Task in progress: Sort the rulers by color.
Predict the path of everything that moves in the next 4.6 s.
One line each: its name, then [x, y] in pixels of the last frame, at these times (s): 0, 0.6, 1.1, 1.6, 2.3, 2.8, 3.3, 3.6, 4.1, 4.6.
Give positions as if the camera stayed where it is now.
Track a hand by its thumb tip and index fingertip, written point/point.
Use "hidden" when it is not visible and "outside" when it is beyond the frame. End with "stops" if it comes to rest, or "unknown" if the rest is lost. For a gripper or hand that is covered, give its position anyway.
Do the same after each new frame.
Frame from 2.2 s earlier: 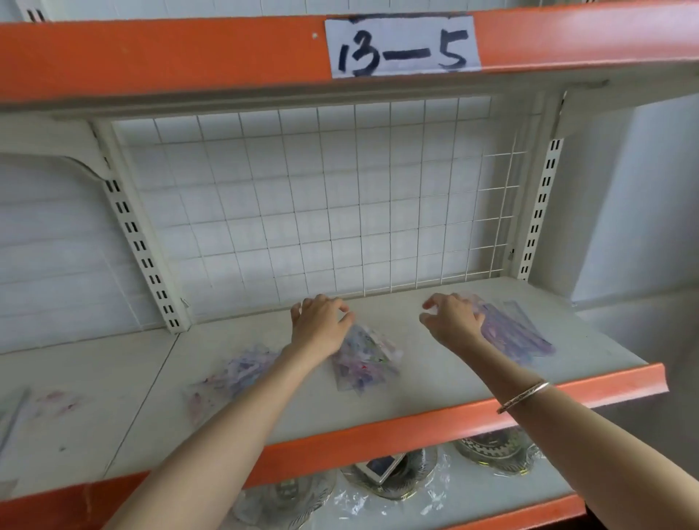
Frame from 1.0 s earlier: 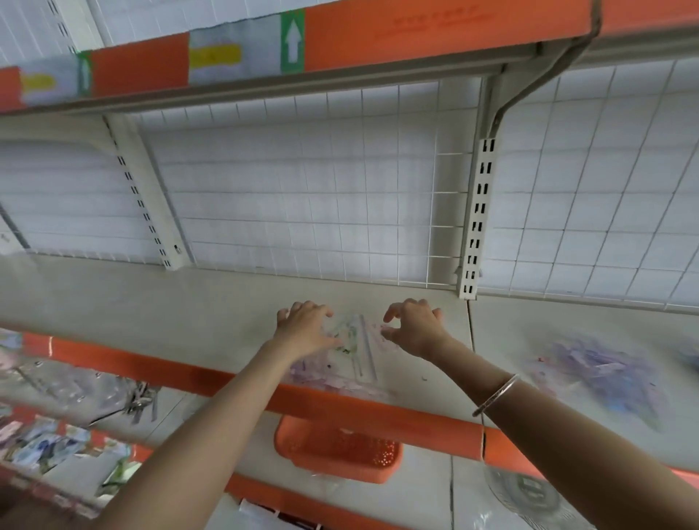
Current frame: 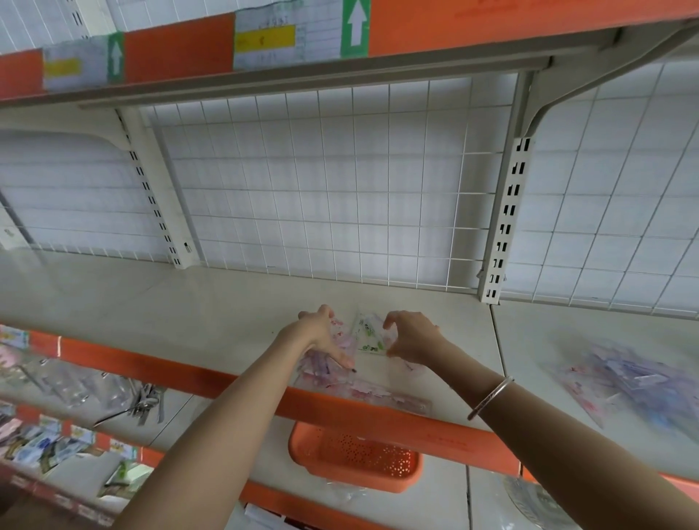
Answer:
clear pale purple straight ruler: hidden hidden [415, 329] [416, 330] [371, 303] [342, 324] [349, 323] [380, 294] [468, 288] [577, 299]
clear triangle ruler with green print: [370, 335] [370, 335] [370, 335] [353, 336] [329, 336] [316, 339] [321, 338] [335, 334] [451, 338] hidden
clear triangle ruler with red print: [411, 365] [418, 369] [437, 367] [438, 367] [385, 344] [357, 342] [367, 344] [387, 327] [461, 323] [559, 342]
clear triangle ruler with pink print: [340, 333] [338, 335] [359, 327] [372, 333] [309, 321] hidden hidden hidden [435, 295] [543, 306]
translucent purple triangle rulers: [323, 365] [328, 358] [356, 339] [364, 347] [306, 334] [297, 334] [303, 337] [316, 336] [417, 329] [532, 342]
left hand: [353, 368]/[328, 315] [347, 354]/[324, 300] [362, 338]/[343, 292] [380, 343]/[359, 304] [318, 324]/[296, 297] [310, 326]/[289, 298] [316, 332]/[294, 301] [325, 329]/[316, 294] [417, 320]/[432, 302] [557, 335]/[555, 318]
right hand: [388, 351]/[383, 329] [402, 355]/[392, 332] [422, 353]/[402, 335] [419, 351]/[405, 336] [373, 327]/[364, 313] [336, 340]/[345, 322] [338, 344]/[356, 324] [370, 321]/[372, 312] [447, 305]/[450, 286] [563, 309]/[549, 305]

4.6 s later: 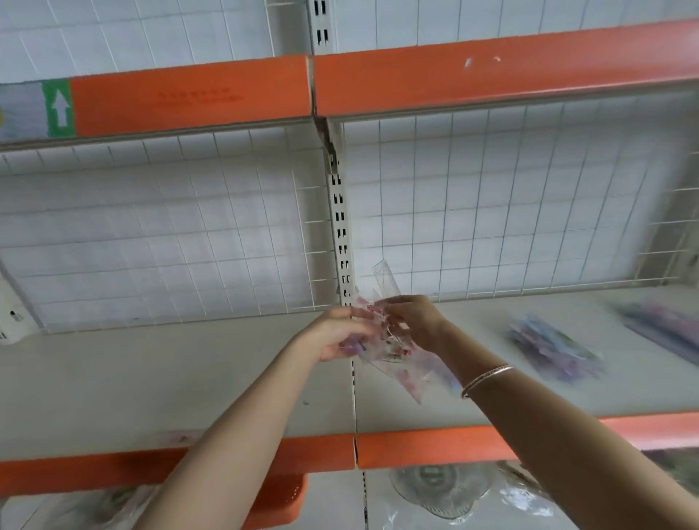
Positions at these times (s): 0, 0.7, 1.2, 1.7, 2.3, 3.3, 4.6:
clear pale purple straight ruler: [393, 301] [511, 305] [615, 294] outside hidden hidden hidden
clear triangle ruler with green print: hidden hidden hidden outside outside [573, 294] [613, 325]
clear triangle ruler with red print: [389, 339] [468, 312] [573, 304] outside [698, 310] [561, 298] [593, 352]
clear triangle ruler with pink print: [366, 313] [444, 289] [546, 278] [656, 279] [665, 280] [512, 270] [578, 287]
translucent purple triangle rulers: [356, 345] [439, 326] [534, 312] [640, 315] [648, 316] [505, 303] [542, 323]
left hand: [379, 335]/[375, 321] [456, 315]/[448, 299] [554, 305]/[544, 287] [664, 309]/[650, 290] [672, 309]/[660, 291] [517, 292]/[511, 278] [563, 308]/[557, 294]
right hand: [383, 312]/[375, 310] [501, 301]/[488, 295] [621, 310]/[615, 311] outside [686, 291]/[679, 300] [566, 302]/[559, 295] [579, 305]/[580, 298]

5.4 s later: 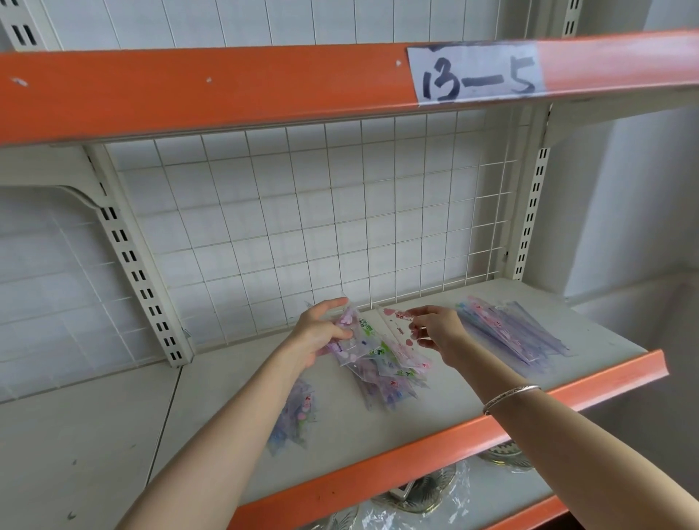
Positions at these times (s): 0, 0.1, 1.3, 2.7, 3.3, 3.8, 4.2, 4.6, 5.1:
clear triangle ruler with green print: [369, 337] [367, 335] [222, 325] [185, 318] [217, 327] [209, 324] [225, 330] [262, 334] [350, 315]
clear triangle ruler with pink print: [401, 326] [394, 322] [204, 439] [204, 439] [204, 439] [204, 439] [204, 439] [204, 439] hidden
translucent purple triangle rulers: [346, 339] [345, 338] [210, 345] [246, 355] [258, 366] [271, 381] [280, 400] stops
left hand: [350, 341]/[351, 302] [348, 341]/[349, 301] [200, 346]/[187, 305] [180, 325]/[140, 300] [212, 334]/[175, 312] [203, 330]/[165, 310] [222, 338]/[190, 311] [260, 348]/[227, 295] [314, 326]/[307, 291]
right hand: [421, 329]/[407, 318] [415, 324]/[402, 313] [263, 382]/[256, 381] [294, 357]/[295, 344] [292, 368]/[274, 344] [307, 369]/[282, 359] [299, 357]/[279, 355] [291, 333]/[291, 328] [372, 332]/[368, 314]

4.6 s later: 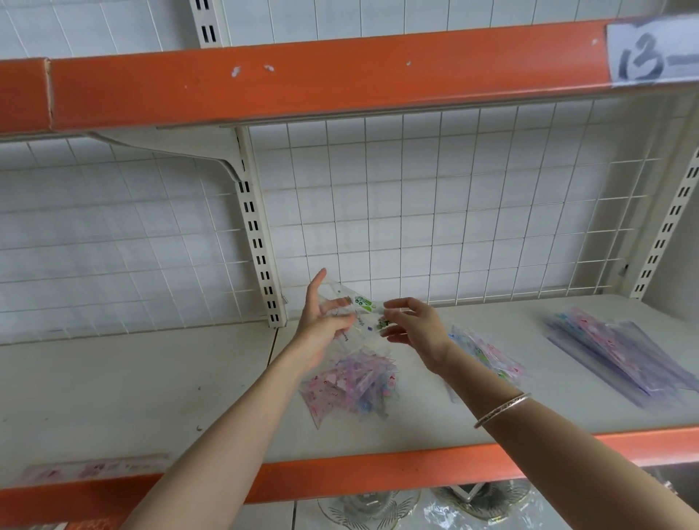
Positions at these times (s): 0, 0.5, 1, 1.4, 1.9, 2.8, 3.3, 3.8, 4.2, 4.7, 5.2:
long clear ruler with pink print: [96, 469] [96, 469] [96, 469] [96, 469] [96, 469] [96, 469] [95, 470] [98, 456] [169, 374] [335, 330] [534, 331]
clear triangle ruler with green print: [364, 309] [446, 305] [493, 362] [504, 365] stops
left hand: [355, 322]/[330, 270] [406, 311]/[402, 277] [447, 326]/[447, 316] [442, 332]/[434, 327] [281, 345]/[277, 336] [76, 445]/[82, 431] [78, 463]/[75, 459] [90, 450]/[87, 452] [138, 382]/[139, 353] [284, 346]/[286, 324] [450, 336]/[448, 313]
right hand: [385, 313]/[385, 309] [464, 327]/[460, 307] [514, 361]/[504, 363] [500, 340]/[491, 331] [356, 337]/[352, 325] [104, 440]/[119, 427] [121, 452]/[130, 451] [114, 449]/[118, 448] [211, 372]/[198, 364] [347, 338]/[355, 328] [542, 339]/[549, 343]

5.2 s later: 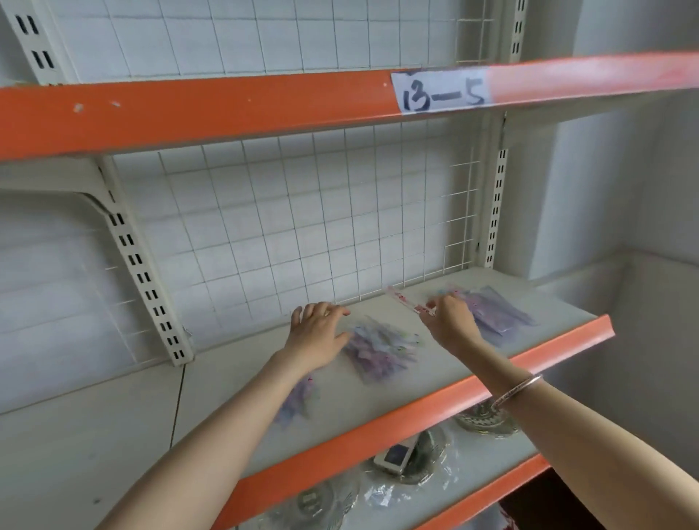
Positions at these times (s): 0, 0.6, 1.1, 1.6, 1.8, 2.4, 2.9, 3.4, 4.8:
long clear ruler with pink print: [415, 306] [483, 298] [479, 301] [479, 301] [479, 301] hidden hidden hidden hidden
pile of pink and purple triangle rulers: [293, 399] [293, 399] [293, 399] [293, 399] [293, 399] [283, 386] [268, 393] [259, 402] [110, 454]
left hand: [353, 327]/[349, 307] [417, 312]/[408, 297] [404, 312]/[395, 298] [358, 327]/[347, 312] [316, 352]/[305, 333] [309, 404]/[285, 355] [300, 401]/[271, 350] [272, 405]/[239, 356] [128, 465]/[123, 397]
right hand: [424, 312]/[430, 314] [487, 298]/[491, 297] [475, 296]/[477, 297] [413, 306]/[414, 299] [367, 319]/[368, 310] [287, 371]/[288, 354] [270, 391]/[271, 361] [261, 390]/[280, 352] [138, 436]/[149, 402]

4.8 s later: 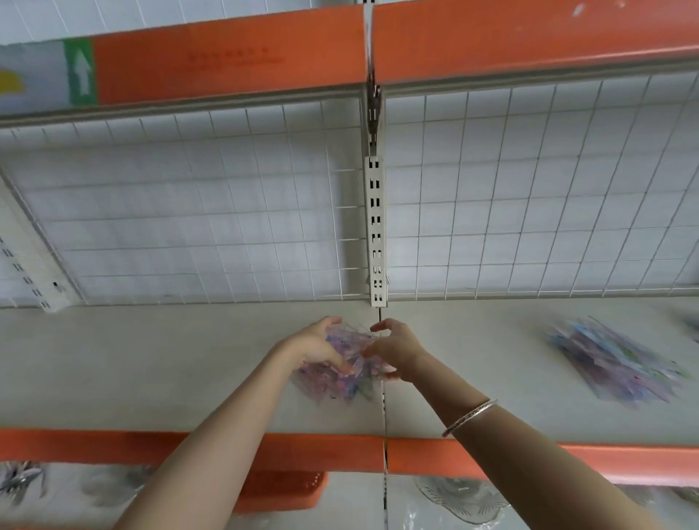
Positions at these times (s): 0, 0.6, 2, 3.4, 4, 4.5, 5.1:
pile of pink and purple triangle rulers: [342, 365] [313, 366] [309, 358] stops
small bunch of patterned triangle rulers: hidden hidden [262, 335] [215, 340] [193, 336] [181, 320] [147, 311]
clear pale pink triangle ruler: hidden hidden hidden hidden [249, 335] [208, 317] [193, 321]
left hand: [352, 379]/[340, 320] [328, 367]/[325, 320] [258, 309]/[251, 301] [208, 320]/[206, 308] [184, 337]/[192, 309] [176, 320]/[176, 295] [139, 308]/[118, 291]
right hand: [362, 359]/[367, 332] [333, 349]/[336, 327] [274, 312]/[280, 303] [233, 320]/[238, 310] [254, 326]/[251, 316] [226, 315]/[213, 311] [207, 322]/[201, 308]

